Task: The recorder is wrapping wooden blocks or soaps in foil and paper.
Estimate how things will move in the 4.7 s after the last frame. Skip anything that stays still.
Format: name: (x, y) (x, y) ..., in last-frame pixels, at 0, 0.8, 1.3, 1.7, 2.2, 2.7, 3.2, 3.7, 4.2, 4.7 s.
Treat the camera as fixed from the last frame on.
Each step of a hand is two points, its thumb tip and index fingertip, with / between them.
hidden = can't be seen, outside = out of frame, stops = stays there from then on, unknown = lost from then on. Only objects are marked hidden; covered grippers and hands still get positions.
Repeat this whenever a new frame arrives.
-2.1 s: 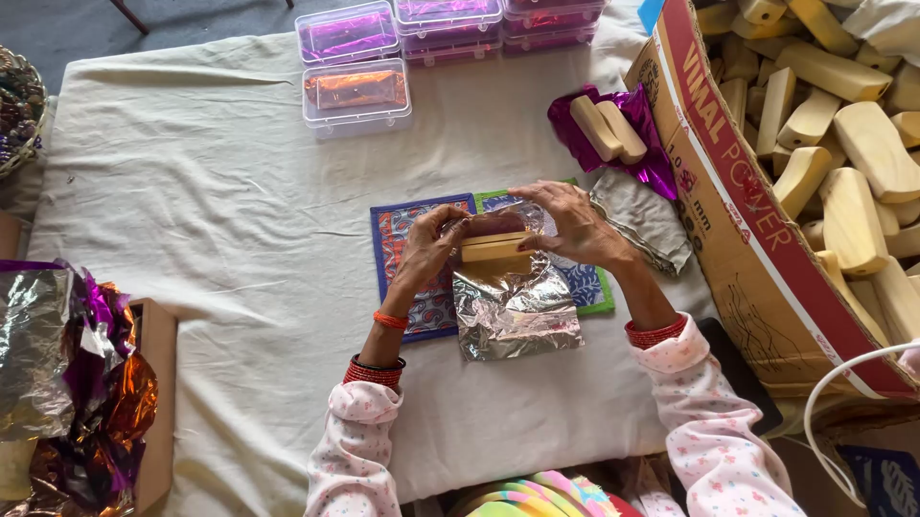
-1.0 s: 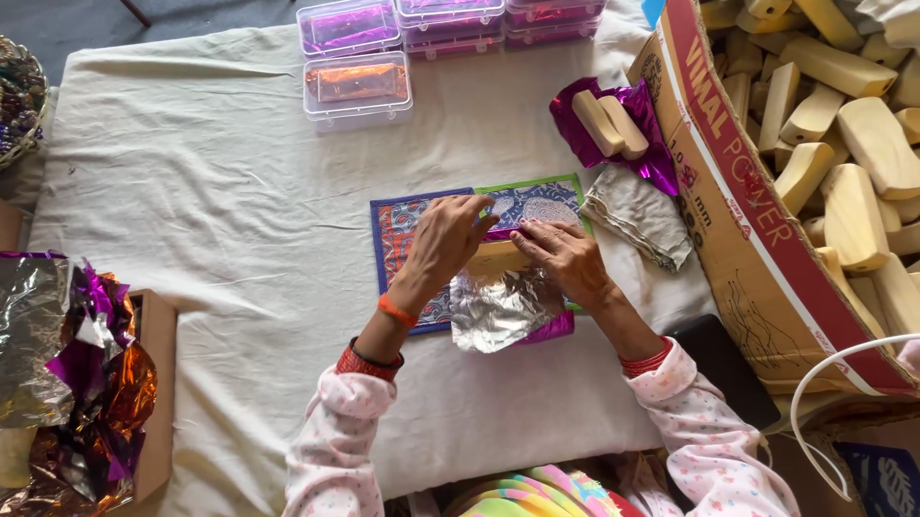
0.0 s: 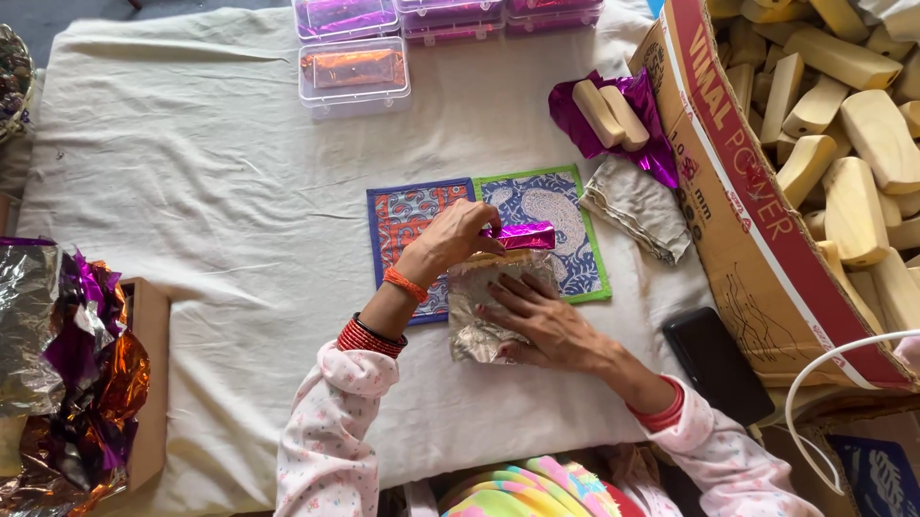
purple and silver foil wrapper: (503, 284) (506, 287) (510, 279) (502, 269) (490, 260) (505, 278) (512, 264) (514, 278) (512, 296) (515, 284)
left hand: (506, 252)/(494, 230) (504, 268)/(502, 240) (504, 263)/(503, 244) (498, 266)/(505, 223) (433, 223)/(437, 192) (496, 263)/(494, 239) (500, 273)/(492, 238) (506, 274)/(515, 238) (503, 263)/(516, 235) (498, 279)/(509, 245)
right hand: (499, 354)/(477, 308) (517, 367)/(507, 344) (524, 276)/(510, 232) (520, 271)/(506, 236) (522, 270)/(507, 239) (524, 271)/(508, 237) (524, 273)/(538, 201) (528, 308)/(527, 259) (529, 281)/(522, 258) (531, 280)/(516, 248)

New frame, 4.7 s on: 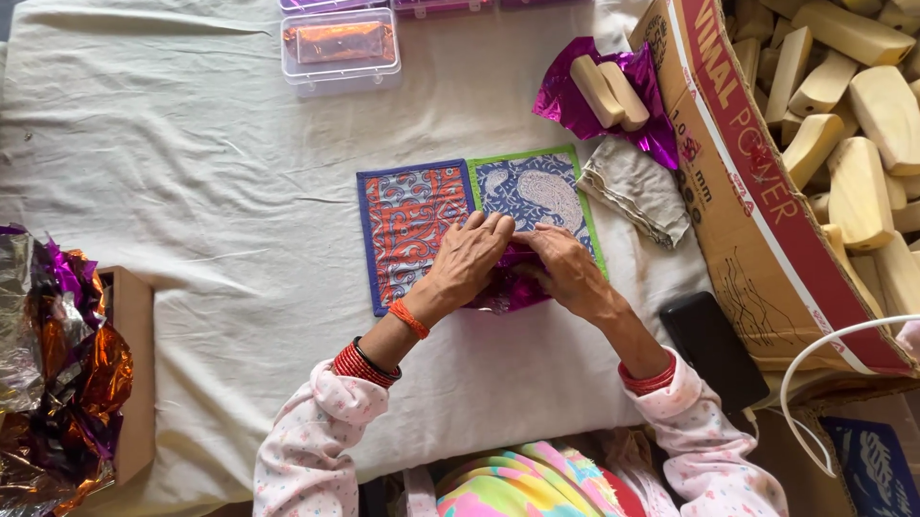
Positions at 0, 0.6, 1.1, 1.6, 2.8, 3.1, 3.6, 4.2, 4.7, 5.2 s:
purple and silver foil wrapper: (510, 273) (490, 291) (509, 285) (517, 236) (516, 220) (518, 224) (515, 222) (498, 227) stops
left hand: (492, 267)/(505, 233) (501, 274)/(499, 221) (492, 292)/(495, 263) (498, 245)/(491, 224) (507, 229)/(502, 208) (503, 227)/(502, 209) (498, 229)/(498, 207) (484, 221)/(467, 219) (475, 224)/(464, 219) (509, 244)/(506, 216)
right hand: (527, 269)/(512, 236) (519, 280)/(514, 255) (513, 371)/(508, 318) (552, 272)/(537, 264) (544, 213)/(536, 211) (534, 203)/(531, 203) stops

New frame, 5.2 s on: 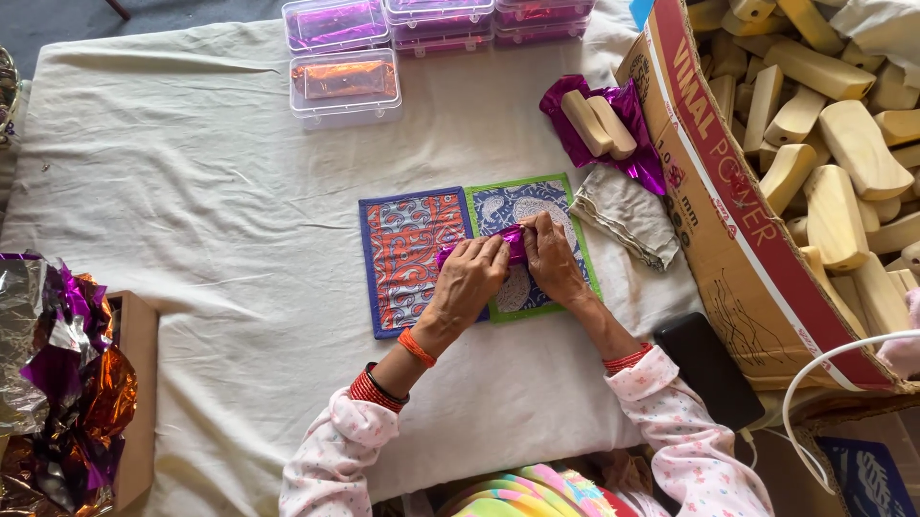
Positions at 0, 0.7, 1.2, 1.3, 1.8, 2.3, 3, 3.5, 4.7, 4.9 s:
purple and silver foil wrapper: (493, 248) (509, 243) (503, 245) (504, 245) (494, 243) (457, 194) (418, 186) (334, 159) (425, 226) (454, 226)
clear plastic box with hinged lid: (345, 86) (345, 86) (345, 86) (345, 86) (345, 86) (345, 86) (345, 86) (346, 88) (458, 217) (463, 219)
left hand: (507, 270)/(503, 243) (489, 257)/(491, 241) (490, 252)/(485, 232) (490, 252)/(487, 234) (482, 262)/(481, 229) (436, 220)/(433, 201) (398, 199)/(398, 197) (308, 186)/(324, 182) (378, 222)/(395, 221) (417, 215)/(425, 222)
right hand: (526, 229)/(527, 224) (548, 217)/(546, 205) (520, 263)/(515, 230) (519, 263)/(515, 232) (512, 258)/(509, 224) (485, 212)/(478, 197) (450, 189)/(449, 182) (384, 125)/(374, 105) (506, 170)/(508, 164) (506, 172)/(510, 162)

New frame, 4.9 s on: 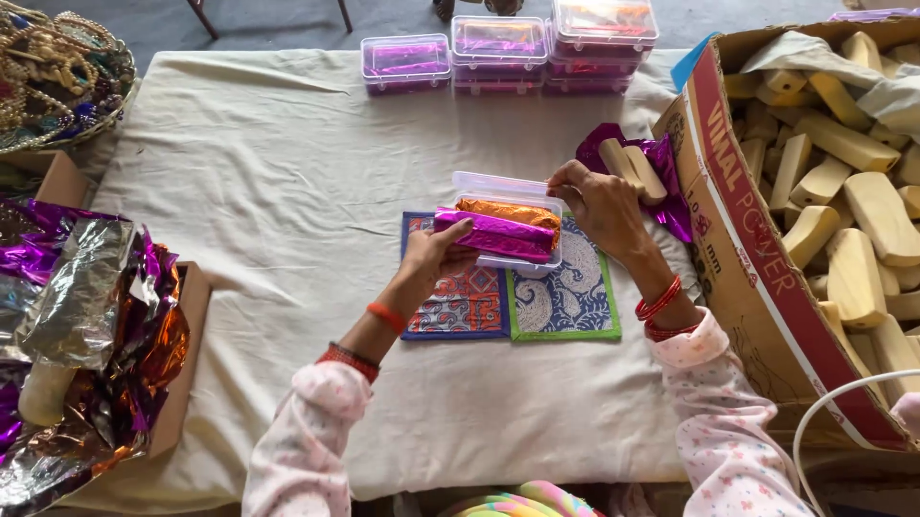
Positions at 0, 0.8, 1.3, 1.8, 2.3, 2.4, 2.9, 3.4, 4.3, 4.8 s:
purple and silver foil wrapper: (493, 236) (500, 224) (492, 235) (496, 238) (501, 240) (502, 243) (503, 243) (506, 248) (518, 226) (404, 72)
clear plastic box with hinged lid: (506, 227) (513, 228) (510, 228) (511, 228) (514, 222) (516, 223) (515, 221) (515, 227) (524, 203) (405, 41)
left hand: (461, 221)/(466, 229) (485, 210)/(486, 223) (470, 220)/(464, 251) (475, 241)/(482, 224) (483, 235)/(492, 232) (487, 239)/(491, 238) (482, 246)/(488, 241) (472, 261)/(461, 263) (487, 232)/(460, 199) (370, 96)/(351, 111)
right hand: (550, 189)/(555, 180) (517, 243)/(508, 221) (508, 251)/(507, 232) (514, 250)/(509, 234) (508, 252)/(508, 232) (508, 250)/(508, 233) (513, 254)/(510, 234) (557, 267)/(545, 268) (550, 241)/(580, 202) (524, 193)/(540, 166)

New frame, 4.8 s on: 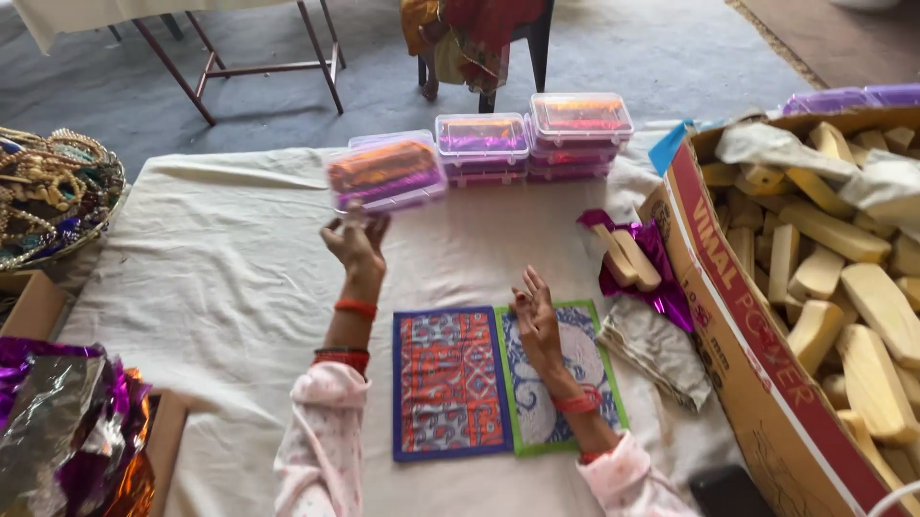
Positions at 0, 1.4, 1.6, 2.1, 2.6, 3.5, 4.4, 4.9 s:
purple and silver foil wrapper: (390, 187) (398, 144) (388, 161) stops
clear plastic box with hinged lid: (387, 175) (397, 136) (387, 154) stops
slim pale wooden block: hidden hidden hidden hidden hidden hidden (650, 308) (492, 376)
left hand: (357, 200)/(339, 212) (369, 163)/(333, 157) (370, 201)/(342, 200) (506, 351)/(513, 328) (522, 407)/(526, 373) (524, 405)/(526, 374) (500, 402)/(493, 357) (451, 352)/(459, 331)
right hand: (517, 296)/(532, 266) (505, 301)/(501, 289) (502, 298)/(496, 288) (489, 310)/(489, 294) (639, 208)/(631, 183) (723, 243)/(732, 218) (659, 242)/(659, 231) (575, 325)/(580, 302)

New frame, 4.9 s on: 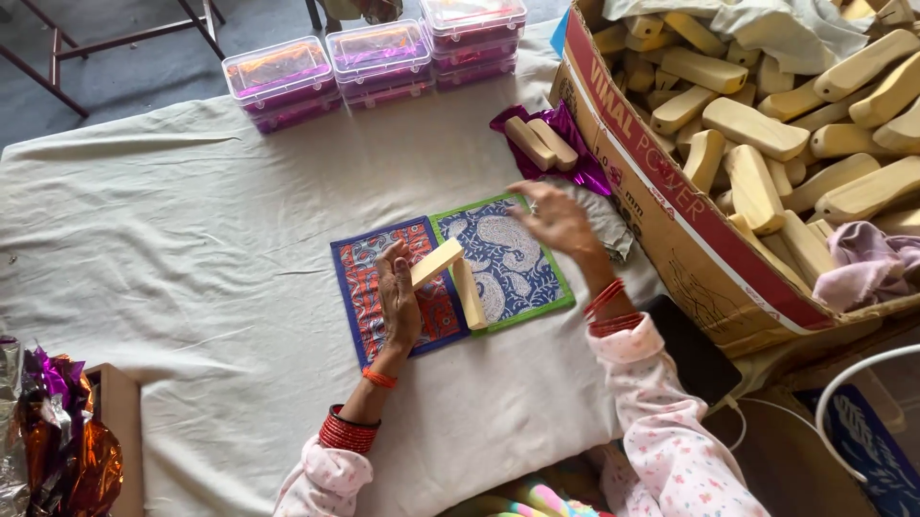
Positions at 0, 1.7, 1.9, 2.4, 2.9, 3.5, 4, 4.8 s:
slim pale wooden block: (436, 263) (336, 210) stops
slim pale wooden block: (469, 293) hidden (433, 232) (426, 236) (463, 251) (466, 259) hidden hidden
off-white wiping cloth: (601, 220) (443, 245) (434, 258) (417, 261) (462, 226) (470, 234) (486, 233) (461, 254)
left hand: (398, 261)/(403, 244) (393, 230)/(436, 210) (374, 235)/(426, 203) (374, 243)/(419, 214) (429, 257)/(454, 230) (438, 260)/(450, 233) (474, 262)/(477, 235) (442, 249)/(440, 227)
right hand: (510, 214)/(511, 192) (448, 271)/(435, 246) (442, 296)/(421, 263) (435, 300)/(422, 256) (477, 259)/(483, 218) (475, 261)/(469, 226) (491, 248)/(489, 219) (483, 274)/(465, 255)

